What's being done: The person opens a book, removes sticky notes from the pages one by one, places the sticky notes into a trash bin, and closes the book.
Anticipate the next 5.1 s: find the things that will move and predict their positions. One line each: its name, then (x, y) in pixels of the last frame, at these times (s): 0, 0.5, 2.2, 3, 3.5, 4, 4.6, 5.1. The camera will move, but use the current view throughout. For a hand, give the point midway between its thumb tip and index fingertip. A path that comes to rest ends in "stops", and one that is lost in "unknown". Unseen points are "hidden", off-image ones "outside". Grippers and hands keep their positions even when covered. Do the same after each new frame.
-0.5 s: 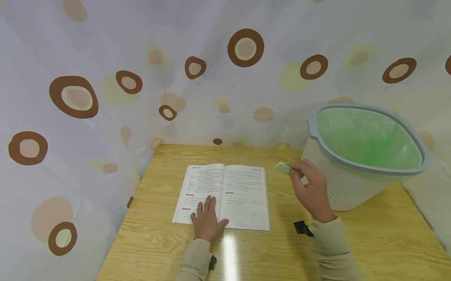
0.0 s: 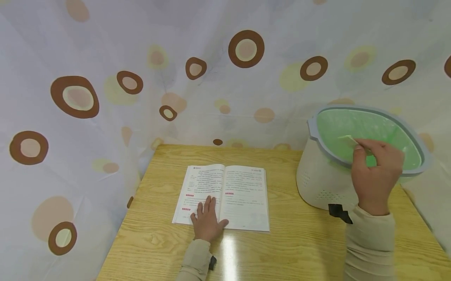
white paperback textbook: (222, 197) (222, 197) (222, 197) (222, 197) (222, 197) (222, 197) (224, 197) (233, 196)
left hand: (226, 206) (226, 206) (226, 206) (226, 206) (224, 204) (217, 203) (200, 200) (221, 197)

